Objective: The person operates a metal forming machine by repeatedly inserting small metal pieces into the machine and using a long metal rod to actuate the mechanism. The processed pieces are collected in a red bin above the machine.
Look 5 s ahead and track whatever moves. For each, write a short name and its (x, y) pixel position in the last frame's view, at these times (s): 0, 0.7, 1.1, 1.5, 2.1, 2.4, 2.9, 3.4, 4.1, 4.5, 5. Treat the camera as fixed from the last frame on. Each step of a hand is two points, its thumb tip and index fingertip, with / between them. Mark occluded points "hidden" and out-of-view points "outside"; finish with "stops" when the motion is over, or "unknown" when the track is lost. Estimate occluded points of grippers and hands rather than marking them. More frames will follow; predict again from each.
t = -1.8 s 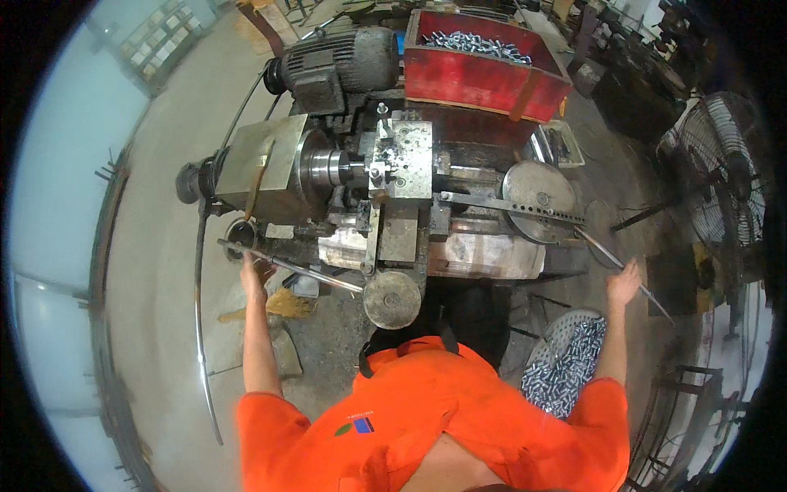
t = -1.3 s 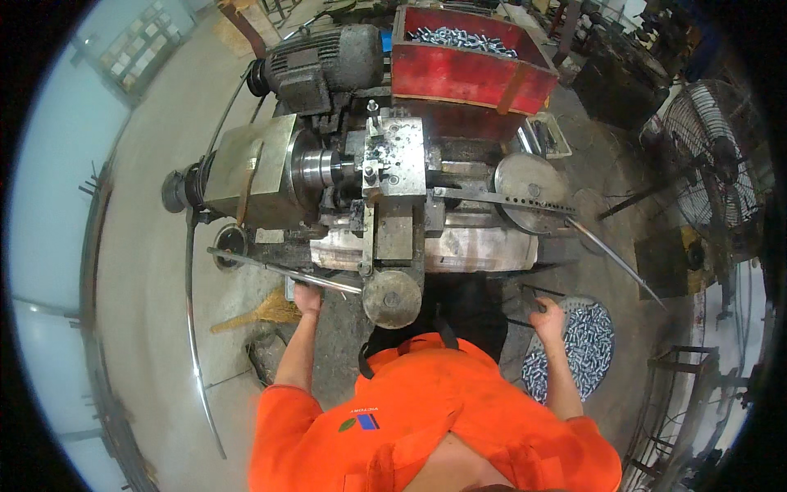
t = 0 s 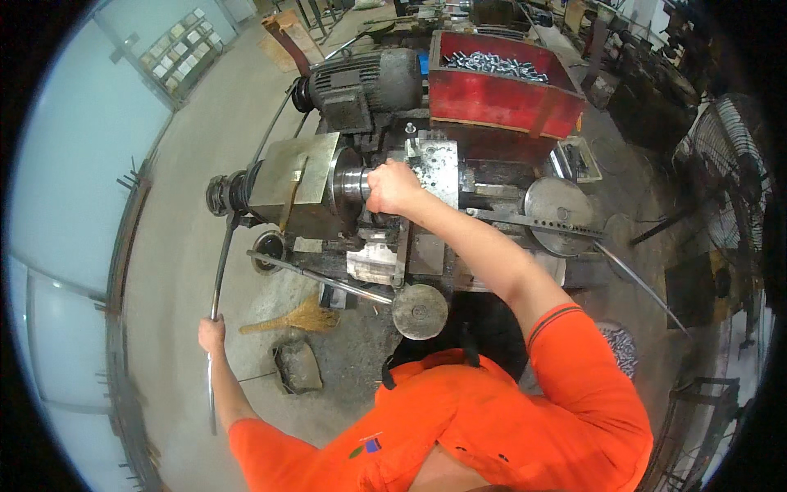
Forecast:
long curved steel clamp lever: (214, 314) (252, 322) (251, 286) (233, 299) (234, 300) (250, 335) (250, 335) (250, 335) (256, 324) (211, 320) (224, 324)
small metal piece: (371, 184) (449, 80) hidden hidden hidden hidden hidden hidden hidden hidden hidden
small metal piece: hidden hidden hidden hidden (581, 361) (557, 321) (463, 288) (408, 217) (387, 180) (395, 178) (387, 184)
left hand: (220, 316)/(213, 323) (263, 319)/(261, 316) (262, 300)/(261, 301) (242, 296)/(245, 296) (244, 300)/(244, 301) (284, 268)/(280, 254) (466, 290)/(462, 300) (336, 259)/(344, 267) (274, 351)/(263, 352) (206, 341)/(202, 336) (337, 304)/(327, 297)
right hand: (379, 203)/(381, 191) (453, 111)/(448, 94) (590, 242)/(591, 223) (590, 383)/(591, 383) (575, 367)/(579, 367) (556, 335)/(555, 326) (473, 320)/(465, 306) (425, 246)/(415, 232) (388, 193)/(391, 188) (393, 193)/(395, 189) (532, 247)/(528, 227)

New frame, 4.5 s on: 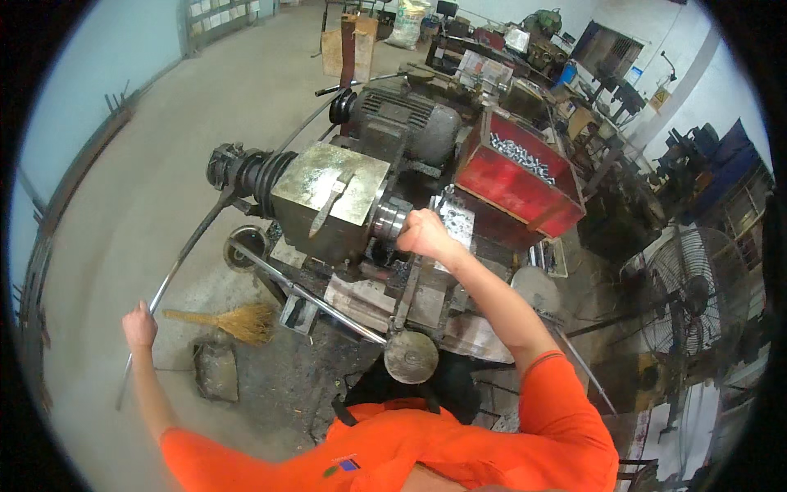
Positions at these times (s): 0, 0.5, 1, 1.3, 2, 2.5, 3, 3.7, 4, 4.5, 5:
long steel feed lever on a disc: (585, 369) (585, 369) (581, 366) (567, 383) (526, 384) (584, 371) (592, 370) stops
long curved steel clamp lever: (160, 295) (183, 309) (183, 309) (183, 309) (183, 309) (183, 309) (183, 309) (183, 309) (183, 309) (214, 304) (209, 291)
left hand: (144, 316)/(141, 309) (290, 324)/(281, 313) (263, 291)/(258, 286) (267, 261)/(266, 270) (269, 261)/(273, 268) (288, 260)/(286, 267) (277, 303)/(263, 295) (273, 316)/(267, 309) (166, 282)/(159, 277) (218, 340)/(206, 347) (216, 278)/(214, 277)
right hand: (407, 238)/(408, 234) (512, 319)/(512, 303) (578, 382)/(588, 372) (567, 401)/(571, 398) (502, 432)/(506, 424) (586, 380)/(595, 372) (551, 431)/(558, 421) (541, 333)/(544, 315) (413, 243)/(411, 227) (421, 234)/(423, 226) (552, 316)/(555, 294)

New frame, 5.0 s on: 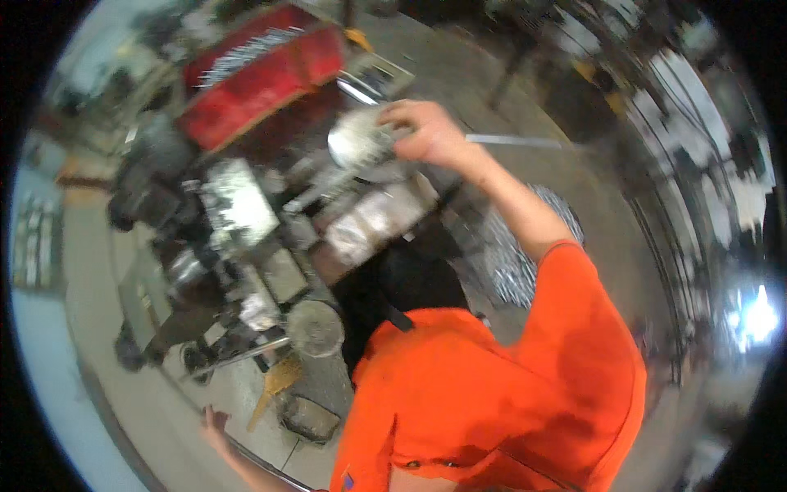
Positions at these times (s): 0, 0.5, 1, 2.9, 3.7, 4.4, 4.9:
long steel feed lever on a disc: (516, 141) (516, 141) (516, 141) (516, 141) (516, 141) (497, 196) (464, 218)
long curved steel clamp lever: (211, 421) (212, 426) (212, 424) (221, 449) (216, 453) stops
small metal piece: hidden (515, 225) (496, 228) (215, 237) (213, 244) stops
left hand: (207, 407)/(209, 404) (205, 409)/(211, 412) (221, 408)/(206, 407) (254, 469)/(251, 471) (262, 362)/(256, 356) (208, 360)/(212, 358) (209, 361)/(210, 359)
right hand: (401, 147)/(382, 122) (517, 244)/(518, 238) (500, 232)/(495, 226) (232, 246)/(226, 244) (416, 163)/(400, 149) (529, 234)/(534, 225) (497, 272)/(497, 266)

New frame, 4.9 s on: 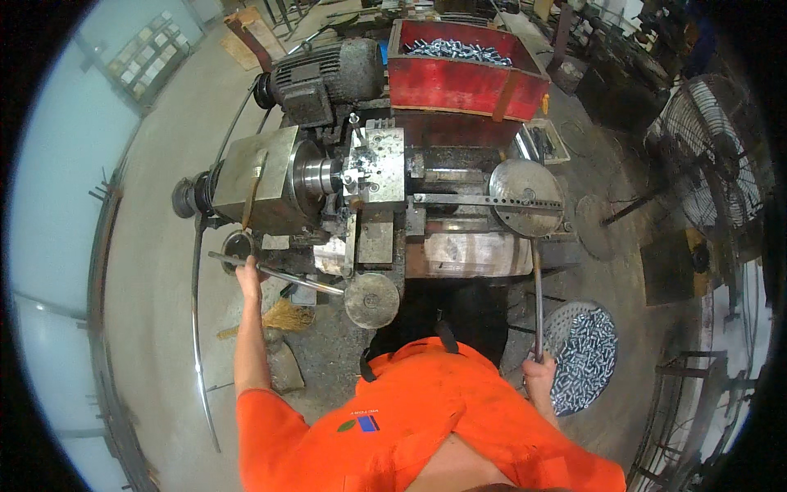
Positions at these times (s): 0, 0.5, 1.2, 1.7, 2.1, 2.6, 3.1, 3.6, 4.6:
long steel feed lever on a disc: (539, 301) (622, 261) stops
long curved steel clamp lever: (195, 330) (195, 330) (195, 330) (195, 330) (191, 311) (206, 311) (216, 295) (219, 313) (219, 313)
small metal piece: (341, 176) (341, 176) (341, 176) (341, 176) (326, 179) (319, 178) (425, 38) hidden hidden
left hand: (252, 256)/(252, 256) (261, 249)/(267, 256) (309, 286)/(302, 292) (276, 294)/(269, 287) (200, 325)/(191, 329) (220, 327)/(211, 333) (228, 307)/(216, 307) (317, 254)/(311, 254) (403, 263)/(399, 258)
right hand: (530, 361)/(534, 356) (627, 266)/(643, 252) (533, 314)/(536, 299) (375, 187)/(369, 166) (335, 196)/(340, 184) (330, 198)/(332, 188) (423, 86)/(418, 52) (576, 307)/(580, 300) (465, 316)/(455, 280)

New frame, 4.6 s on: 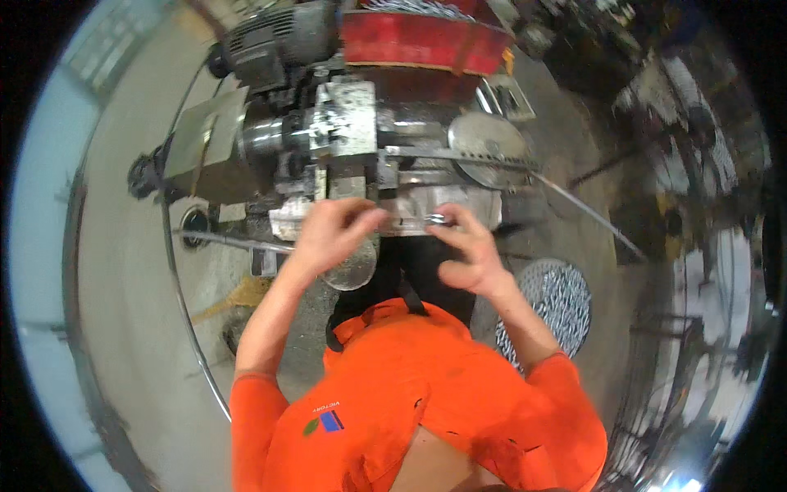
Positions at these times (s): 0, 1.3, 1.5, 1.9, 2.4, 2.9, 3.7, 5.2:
long steel feed lever on a disc: (593, 215) (593, 215) hidden hidden hidden hidden (593, 211) (578, 229)
long curved steel clamp lever: (182, 307) (195, 337) (191, 318) (164, 321) (183, 304) (149, 320) (155, 316) (155, 316)
small metal piece: (437, 220) (299, 131) (298, 129) (316, 127) (300, 126) (310, 126) (298, 136) (298, 136)
left hand: (376, 216)/(371, 212) (196, 344)/(191, 347) (208, 334)/(205, 344) (170, 348)/(167, 347) (205, 341)/(198, 340) (152, 340)/(148, 335) (246, 270)/(242, 266) (215, 226)/(217, 231)
right hand: (446, 268)/(433, 229) (304, 147)/(302, 142) (300, 144)/(303, 137) (312, 139)/(317, 135) (299, 142)/(300, 135) (303, 141)/(308, 136) (555, 197)/(560, 176) (583, 240)/(591, 234)

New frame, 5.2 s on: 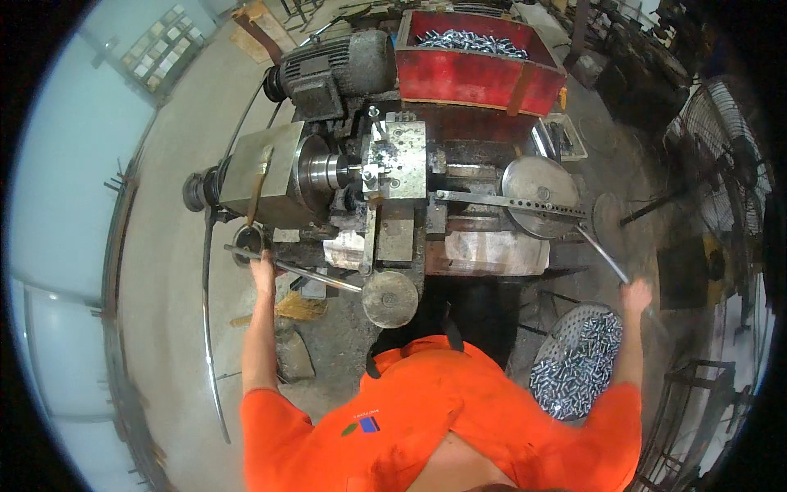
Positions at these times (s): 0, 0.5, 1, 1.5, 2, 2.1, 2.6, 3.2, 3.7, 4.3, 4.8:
long curved steel clamp lever: (207, 326) (207, 326) (207, 326) (207, 326) (192, 315) (190, 315) (230, 311) (227, 285) stops
small metal piece: hidden hidden hidden hidden hidden hidden hidden hidden hidden (566, 340) (420, 268)
left hand: (266, 247)/(268, 251) (308, 285)/(297, 284) (315, 290)/(301, 289) (225, 284)/(219, 275) (198, 324)/(194, 329) (195, 323)/(192, 328) (250, 333)/(240, 336) (260, 292)/(249, 280) (316, 246)/(313, 248) (313, 245)/(312, 247) (391, 249)/(394, 258)
right hand: (626, 287)/(634, 281) (531, 318)/(537, 307) (507, 342)/(513, 325) (396, 181)/(384, 163) (352, 187)/(358, 181) (351, 185)/(355, 180) (354, 183)/(360, 173) (460, 194)/(450, 161) (595, 352)/(596, 353) (559, 347)/(563, 347) (422, 303)/(417, 290)

